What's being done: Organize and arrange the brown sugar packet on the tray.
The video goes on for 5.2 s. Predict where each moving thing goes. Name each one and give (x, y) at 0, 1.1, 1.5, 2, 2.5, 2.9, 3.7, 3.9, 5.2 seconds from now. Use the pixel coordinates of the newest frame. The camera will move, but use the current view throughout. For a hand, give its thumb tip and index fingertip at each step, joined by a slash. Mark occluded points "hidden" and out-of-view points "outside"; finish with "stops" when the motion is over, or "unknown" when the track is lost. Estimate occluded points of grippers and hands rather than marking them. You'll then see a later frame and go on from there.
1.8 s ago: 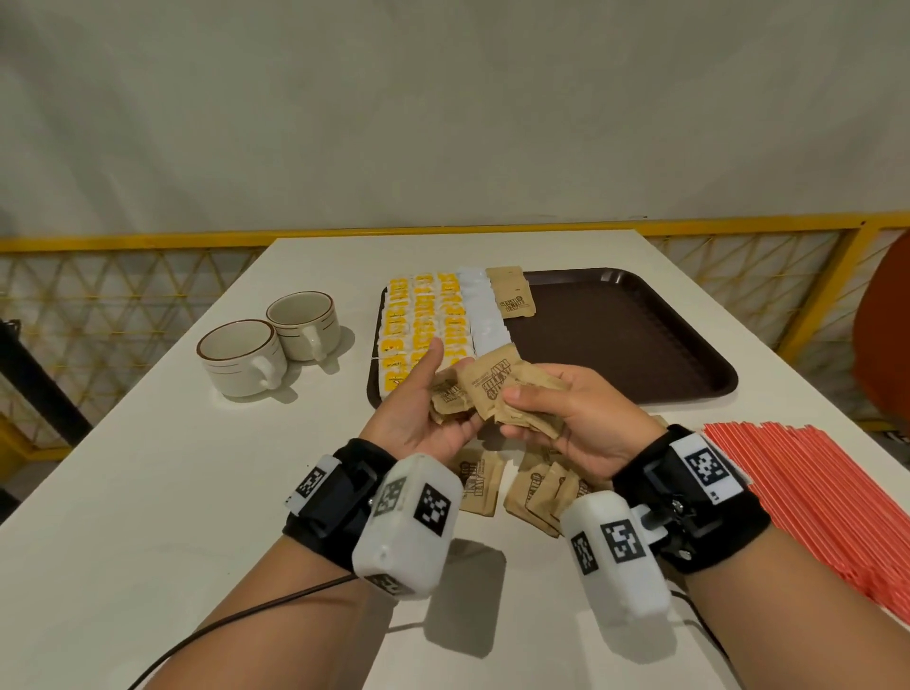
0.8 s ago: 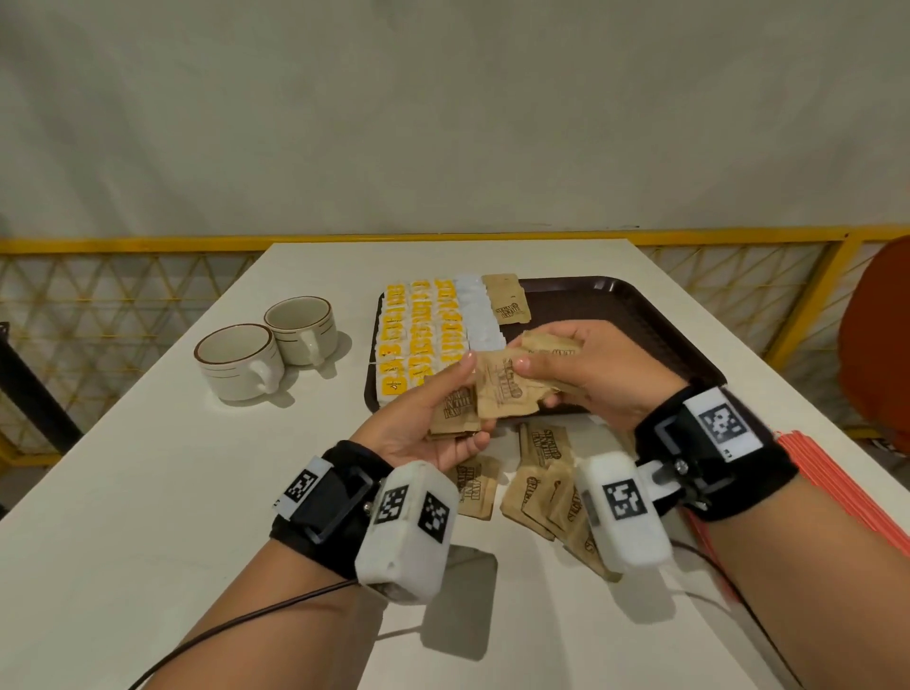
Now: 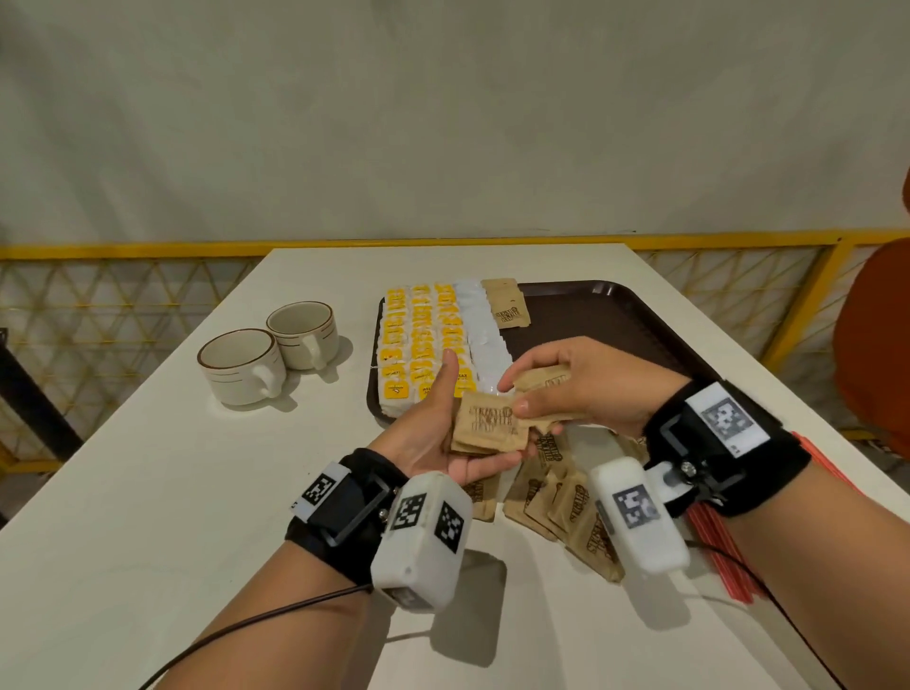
stack of brown sugar packets: (486, 425) (461, 405) (472, 409) (468, 404) (464, 406) (479, 404) (405, 385) (418, 389) (455, 400)
handful of brown sugar packets: (542, 384) (552, 333) (546, 369) (525, 371) (535, 371) (483, 384) hidden hidden hidden
brown sugar packet: (483, 497) (483, 497) (483, 497) (483, 497) (483, 497) (483, 497) (480, 484) (473, 381) hidden
left hand: (453, 350)/(528, 415) (493, 390)/(493, 381) (466, 359)/(502, 381) (480, 366)/(497, 372) (456, 342)/(496, 376) (463, 341)/(506, 366) (418, 334)/(423, 341) (425, 335)/(441, 346) (451, 340)/(498, 362)
right hand: (509, 410)/(497, 392) (546, 339)/(529, 341) (532, 375)/(512, 377) (527, 376)/(510, 347) (531, 360)/(524, 339) (484, 379)/(501, 372) (481, 455)/(469, 452) (490, 372)/(489, 356) (428, 440)/(435, 376)

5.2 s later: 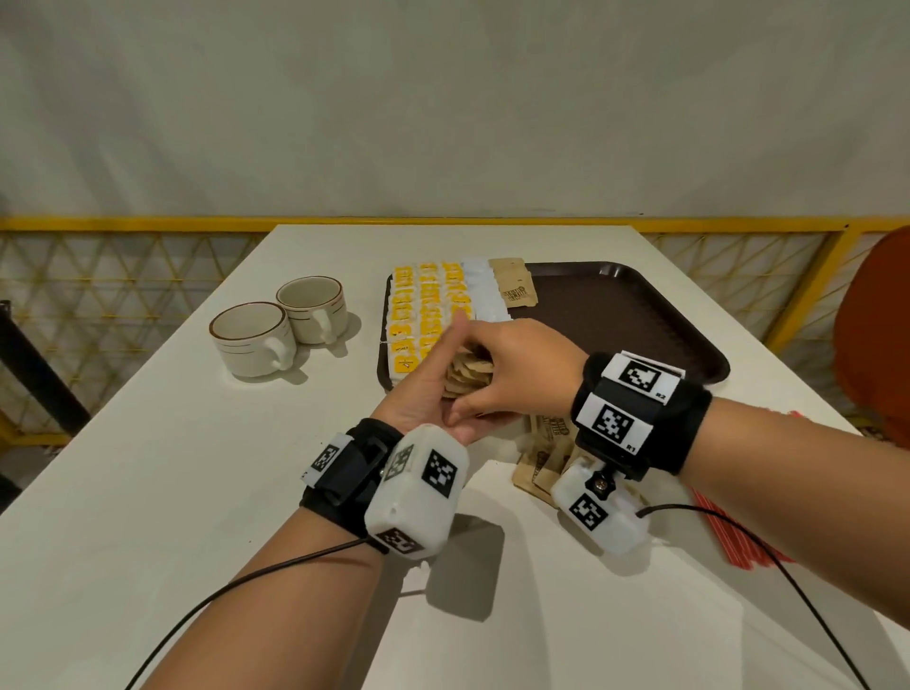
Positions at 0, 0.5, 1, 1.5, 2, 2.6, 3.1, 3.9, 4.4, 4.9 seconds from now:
small bunch of brown sugar packets: hidden hidden hidden (568, 256) (542, 257) (536, 281) (527, 292) stops
left hand: (466, 313)/(509, 337) (511, 373)/(516, 353) (500, 347)/(529, 346) (458, 270)/(478, 266) (528, 256)/(523, 259) (512, 281)/(511, 283) (505, 285)/(505, 286) (506, 283)/(504, 282) (510, 276)/(508, 277) (491, 258)/(491, 261)
right hand: (441, 411)/(447, 350) (489, 374)/(470, 336) (491, 387)/(486, 369) (567, 269)/(561, 262) (545, 278)/(539, 263) (543, 299)/(552, 280) (537, 306)/(541, 285) (523, 308)/(533, 285) (530, 302)/(537, 283) (533, 298)/(543, 281)

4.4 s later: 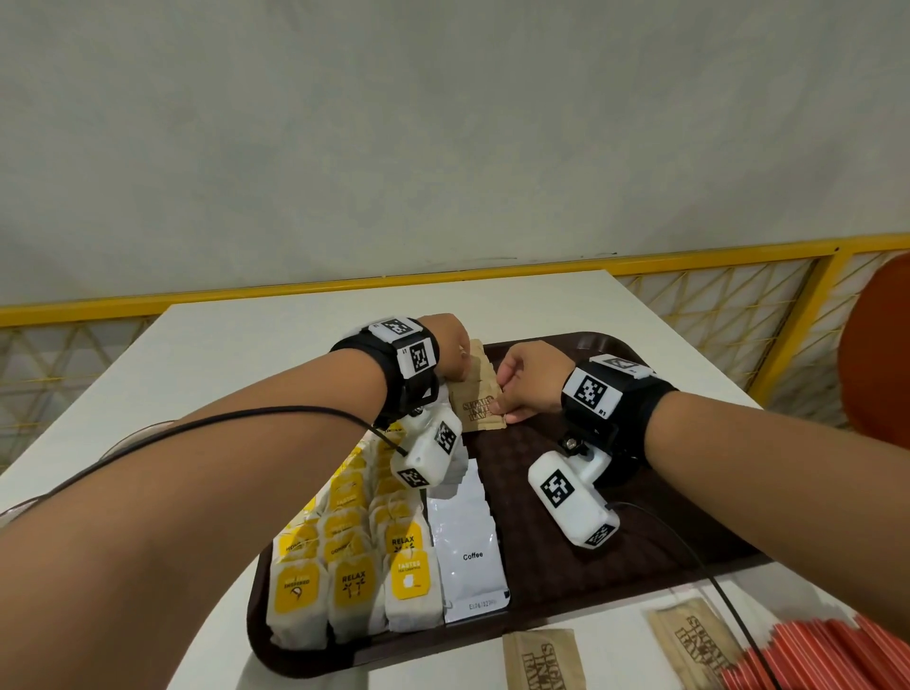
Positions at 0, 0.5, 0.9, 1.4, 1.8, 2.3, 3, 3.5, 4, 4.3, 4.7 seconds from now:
brown sugar packet: hidden hidden hidden (459, 353) (459, 343) (458, 344) (504, 409) (506, 425) (495, 436) (499, 442) (499, 450)
left hand: (464, 372)/(461, 371) (434, 354)/(435, 357) (451, 346)/(462, 317) (474, 294)/(490, 314) (447, 289)/(455, 303) (451, 305)/(469, 296) (468, 376)/(469, 381) (473, 393)/(476, 394) (470, 389)/(473, 391) (490, 403)/(497, 403) (479, 372)/(491, 378)
right hand: (492, 410)/(499, 386) (497, 406)/(508, 384) (491, 352)/(502, 352) (463, 355)/(469, 342) (461, 346)/(466, 326) (472, 343)/(481, 332) (523, 404)/(516, 396) (520, 420)/(521, 412) (513, 439)/(522, 419) (513, 433)/(518, 416) (502, 433)/(505, 411)

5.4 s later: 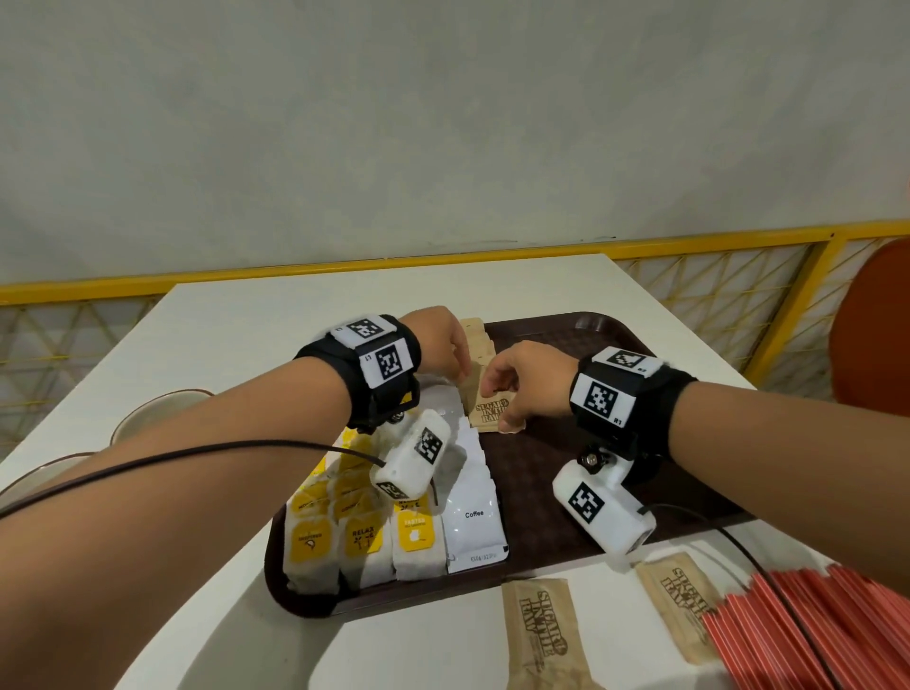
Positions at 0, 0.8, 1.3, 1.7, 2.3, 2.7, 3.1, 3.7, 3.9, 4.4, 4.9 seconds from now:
brown sugar packet: hidden hidden hidden hidden hidden (490, 330) (512, 387) (501, 419) (500, 420) (500, 428) (497, 419)
left hand: (464, 376)/(469, 377) (461, 388)/(453, 376) (455, 371)/(454, 373) (454, 381)/(454, 375) (476, 346)/(490, 350) (499, 301)/(514, 280) (503, 377)/(504, 380) (463, 378)/(463, 382) (466, 384)/(464, 384) (474, 385)/(473, 382) (465, 379)/(460, 378)
right hand: (499, 427)/(482, 396) (502, 431)/(498, 400) (516, 410)/(510, 395) (509, 409)/(513, 387) (503, 383)/(522, 382) (499, 337)/(495, 325) (530, 389)/(533, 383) (515, 422)/(527, 410) (513, 421)/(523, 408) (510, 437)/(511, 411) (507, 443)/(504, 414)

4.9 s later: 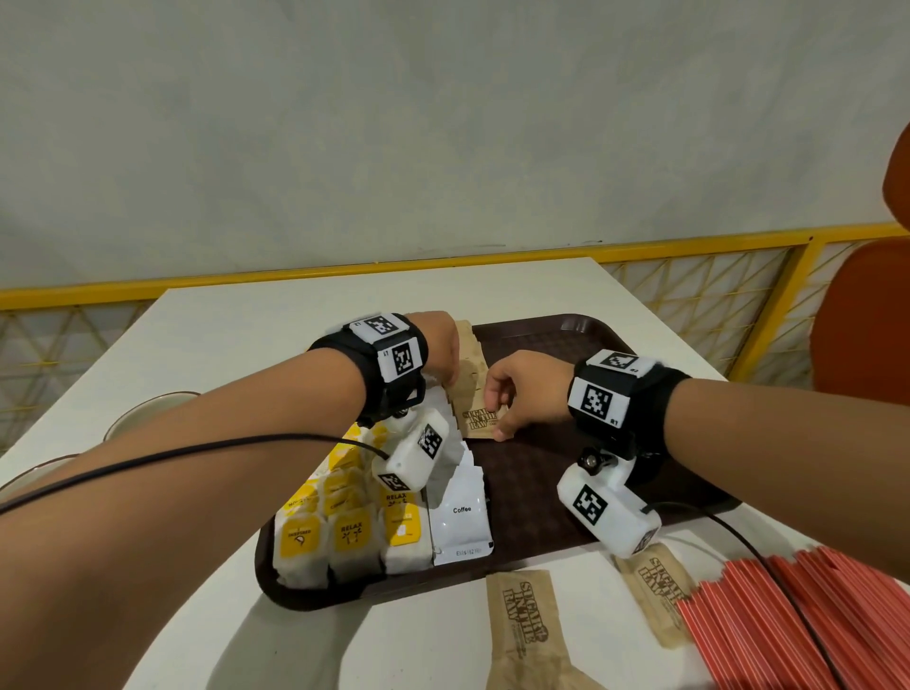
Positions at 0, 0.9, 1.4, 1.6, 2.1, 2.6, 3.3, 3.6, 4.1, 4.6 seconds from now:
left hand: (453, 380)/(448, 379) (453, 367)/(442, 363) (406, 329)/(435, 339) (404, 327)/(437, 337) (463, 377)/(468, 377) (443, 352)/(459, 362) (459, 375)/(458, 381) (460, 373)/(456, 377) (478, 368)/(466, 370) (490, 368)/(483, 368)
right hand: (492, 441)/(490, 413) (485, 418)/(487, 398) (499, 406)/(483, 384) (499, 405)/(485, 380) (510, 420)/(510, 388) (503, 415)/(504, 387) (498, 410)/(504, 386) stops

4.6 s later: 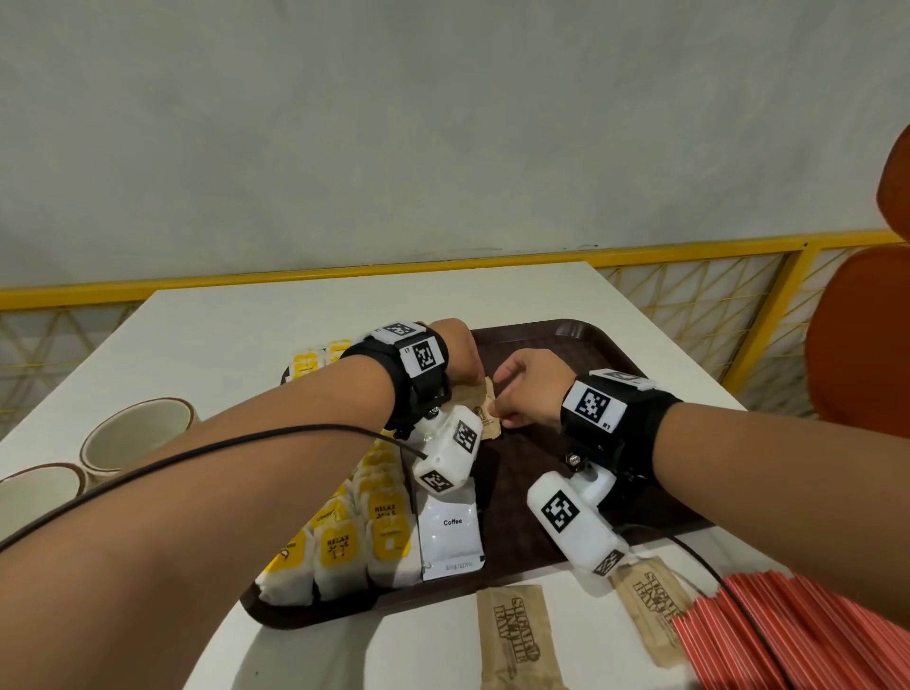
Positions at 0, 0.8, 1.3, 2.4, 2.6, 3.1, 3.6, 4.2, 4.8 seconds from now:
brown sugar packet: (486, 413) (473, 433) stops
fanned bunch of brown sugar packets: outside outside outside outside outside (545, 671) (496, 561) (458, 516) (512, 486)
brown sugar packet: (655, 606) (655, 606) (655, 606) (655, 606) (648, 608) (623, 648) (608, 632) (490, 573) hidden
brown sugar packet: hidden hidden hidden hidden hidden hidden hidden (421, 629) (413, 584)
left hand: (483, 374)/(476, 374) (394, 351)/(411, 359) (395, 353)/(411, 361) (502, 581)/(513, 564) outside outside (514, 662)/(489, 633) (441, 615)/(452, 574) (404, 628)/(421, 561)
right hand: (489, 414)/(494, 388) (489, 411)/(467, 384) (476, 457)/(467, 417) (644, 582)/(629, 552) (665, 647)/(631, 560) (627, 643)/(607, 608) (619, 636)/(604, 632) (479, 602)/(452, 534) (513, 564)/(485, 521)

